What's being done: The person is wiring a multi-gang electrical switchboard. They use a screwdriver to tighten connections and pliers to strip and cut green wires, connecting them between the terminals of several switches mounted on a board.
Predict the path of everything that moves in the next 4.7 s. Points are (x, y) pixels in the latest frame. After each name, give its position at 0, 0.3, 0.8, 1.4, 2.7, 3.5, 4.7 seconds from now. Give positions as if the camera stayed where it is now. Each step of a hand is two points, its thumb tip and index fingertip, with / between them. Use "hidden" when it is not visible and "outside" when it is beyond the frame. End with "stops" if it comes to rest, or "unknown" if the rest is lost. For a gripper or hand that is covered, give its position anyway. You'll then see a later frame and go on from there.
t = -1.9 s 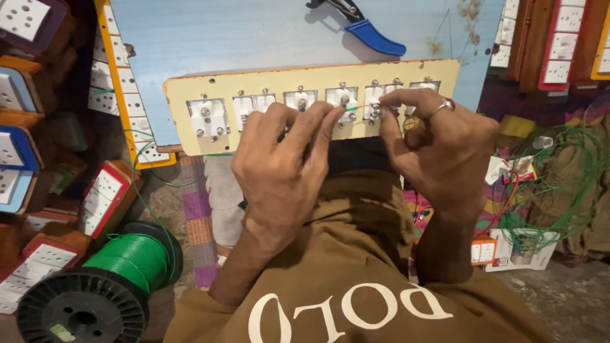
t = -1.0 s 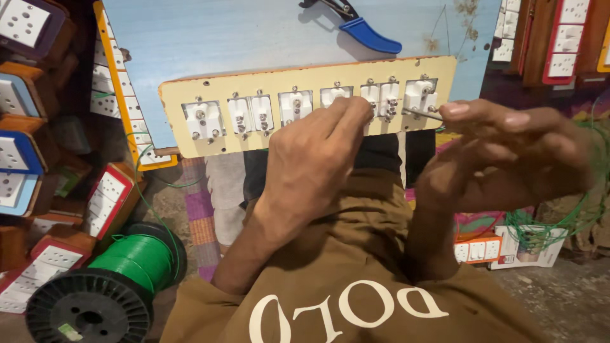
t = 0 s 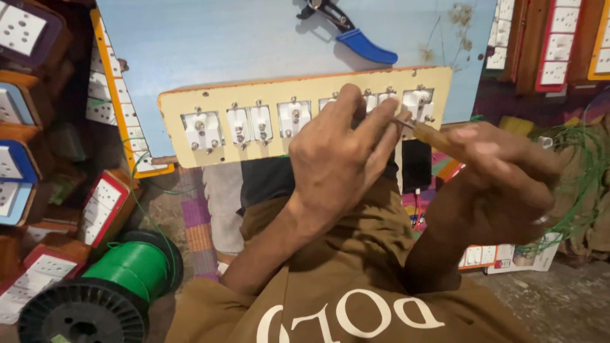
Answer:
screwdriver with amber handle: (437, 139) (447, 139) (440, 143) (442, 134) (427, 142) (301, 77) (301, 77)
blue-handled wire stripper pliers: (349, 32) (349, 32) (349, 32) (349, 32) (349, 32) hidden (276, 213)
short green wire piece: hidden hidden hidden hidden hidden (344, 151) (289, 144)
long green wire from spool: (138, 186) (138, 186) (138, 186) (138, 186) (138, 186) (153, 201) (139, 191)
left hand: (396, 123)/(395, 102) (398, 122)/(396, 106) (396, 121)/(396, 108) (397, 123)/(395, 108) (403, 122)/(388, 111) (337, 202)/(328, 172) (239, 194)/(228, 178)
right hand: (481, 163)/(485, 153) (492, 159)/(508, 154) (485, 154)/(489, 152) (470, 154)/(485, 149) (488, 165)/(512, 150) unknown

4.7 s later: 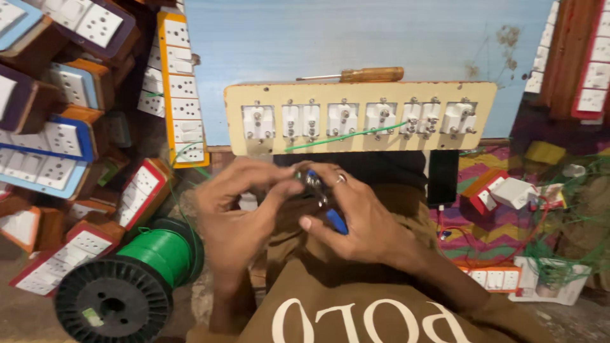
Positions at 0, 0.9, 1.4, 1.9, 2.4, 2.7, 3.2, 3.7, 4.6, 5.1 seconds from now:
blue-handled wire stripper pliers: (324, 200) (439, 183) (503, 176) (474, 159) (474, 160) (476, 162) (452, 6) stops
short green wire piece: (345, 136) (367, 141) (478, 140) (458, 126) (458, 133) (450, 132) (417, 103) (454, 113) (401, 126) (397, 134)
long green wire from spool: (198, 171) (207, 183) (223, 171) (208, 188) (219, 195) (279, 175) (275, 170) (288, 169) (352, 118) (357, 131)
left hand: (294, 179)/(288, 163) (340, 153)/(326, 156) (479, 141)/(445, 114) (483, 142)/(433, 147) (502, 150)/(434, 169) (492, 153)/(422, 159) (427, 122)/(408, 141) (443, 128)/(408, 141) (430, 127)/(394, 144) (426, 146)/(380, 157)
right hand: (308, 219)/(307, 169) (404, 195)/(415, 164) (469, 171)/(497, 131) (462, 178)/(452, 149) (468, 188)/(452, 156) (460, 190)/(470, 142) (503, 102)/(472, 71) (552, 79)/(534, 77) (476, 131)/(500, 113) (449, 127)/(483, 115)

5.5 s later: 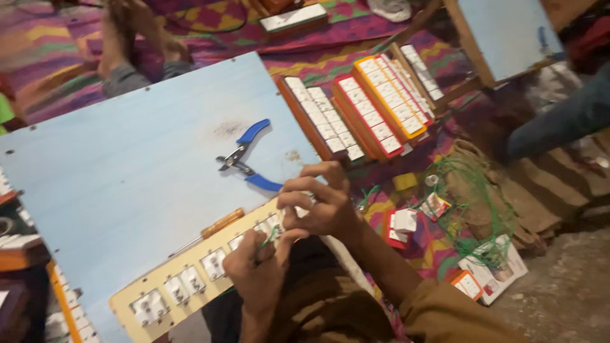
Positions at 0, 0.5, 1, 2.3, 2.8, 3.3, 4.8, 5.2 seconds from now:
screwdriver with amber handle: (209, 232) (209, 232) (209, 232) (209, 232) (209, 232) (232, 196) (260, 240) (250, 239)
short green wire piece: (274, 233) (275, 229) (285, 221) (295, 228) (256, 236) (257, 230) (246, 245) (231, 247)
long green wire from spool: (216, 289) outside outside outside outside outside outside outside
left hand: (295, 230)/(266, 254) (286, 227)/(265, 245) (275, 225)/(269, 232) (305, 224)/(274, 249) (207, 260)/(193, 279) (189, 287)/(145, 289) (211, 266)/(191, 263) (211, 265)/(191, 261)
right hand: (289, 200)/(285, 201) (294, 196)/(292, 191) (311, 180)/(304, 181) (296, 191)/(304, 192) (254, 200)/(245, 182) (236, 181)/(238, 174) (245, 248)/(246, 239) (239, 247)/(239, 237)

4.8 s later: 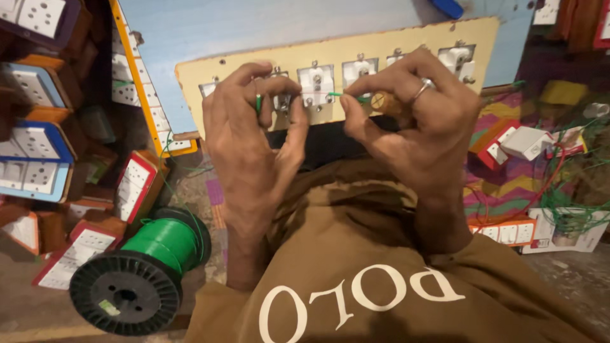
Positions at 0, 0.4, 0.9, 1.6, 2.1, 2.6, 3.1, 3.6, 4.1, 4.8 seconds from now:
screwdriver with amber handle: (389, 103) (373, 94) (363, 97) (349, 93) (345, 101) hidden hidden hidden hidden (276, 90)
short green wire piece: (355, 96) (332, 88) (321, 92) (309, 90) (306, 88) (331, 90) stops
long green wire from spool: (172, 152) (171, 153) (176, 151) (170, 149) (168, 150) (179, 145) (234, 101) (227, 102) (223, 105) (122, 155)
left hand: (294, 101)/(273, 85) (294, 100)/(274, 82) (294, 101)/(264, 78) (266, 101)/(243, 89) (261, 101)/(242, 107) (259, 106)/(246, 107) (250, 110)/(214, 86) (260, 102)/(237, 85) (253, 105)/(241, 90) (264, 107)/(223, 102)
right hand: (350, 101)/(363, 89) (343, 94)/(352, 80) (338, 98)/(340, 81) (326, 100)/(332, 83) (321, 100)/(322, 85) outside outside outside (284, 342)/(243, 331) (312, 87)/(358, 31)

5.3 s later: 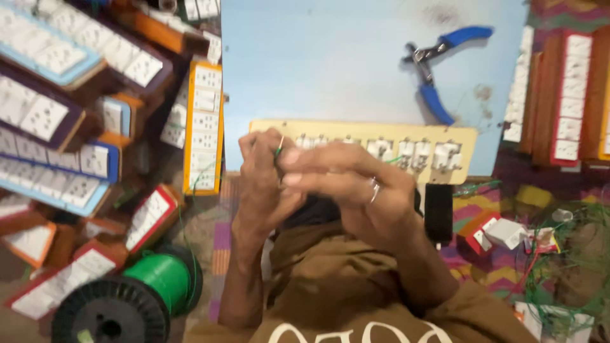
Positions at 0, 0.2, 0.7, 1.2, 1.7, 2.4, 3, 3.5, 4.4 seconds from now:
long green wire from spool: (195, 181) (189, 201) (211, 188) (205, 190) (212, 188) (203, 192) (206, 189) (207, 191) (195, 191)
left hand: (313, 180)/(293, 146) (318, 182)/(296, 148) (315, 187)/(301, 158) (316, 165)/(295, 153) (316, 162)/(299, 154) (318, 160)/(299, 160) (317, 159)/(298, 158) (316, 160)/(303, 157) (319, 160)/(301, 153)
right hand: (303, 186)/(301, 182) (303, 189)/(284, 190) (306, 198)/(291, 190) (352, 209)/(368, 191) (596, 237)/outside outside outside outside unknown

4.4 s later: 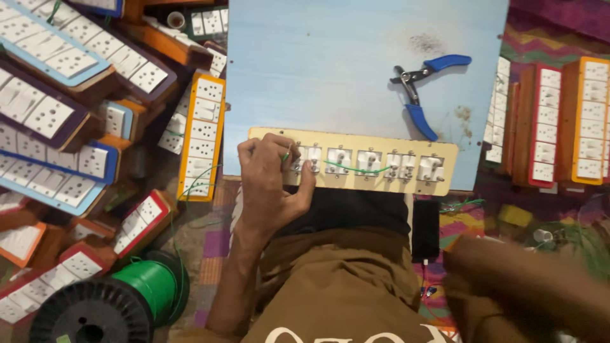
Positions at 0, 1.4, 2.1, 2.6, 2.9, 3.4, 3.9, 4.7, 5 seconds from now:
screwdriver with amber handle: hidden (340, 166) (335, 184) (322, 162) (314, 170) (300, 186) (489, 191) (466, 180) (467, 186)
long green wire from spool: (191, 186) (214, 173) (201, 178) (194, 178) (196, 176) (225, 175) (258, 186) (265, 178) (255, 177)
left hand: (308, 164)/(291, 156) (314, 170)/(300, 153) (314, 168)/(290, 156) (300, 159)/(282, 158) (301, 171)/(285, 156) (309, 179)/(289, 154) (445, 190)/(432, 168) (446, 185)/(425, 174) (415, 185)/(420, 169)

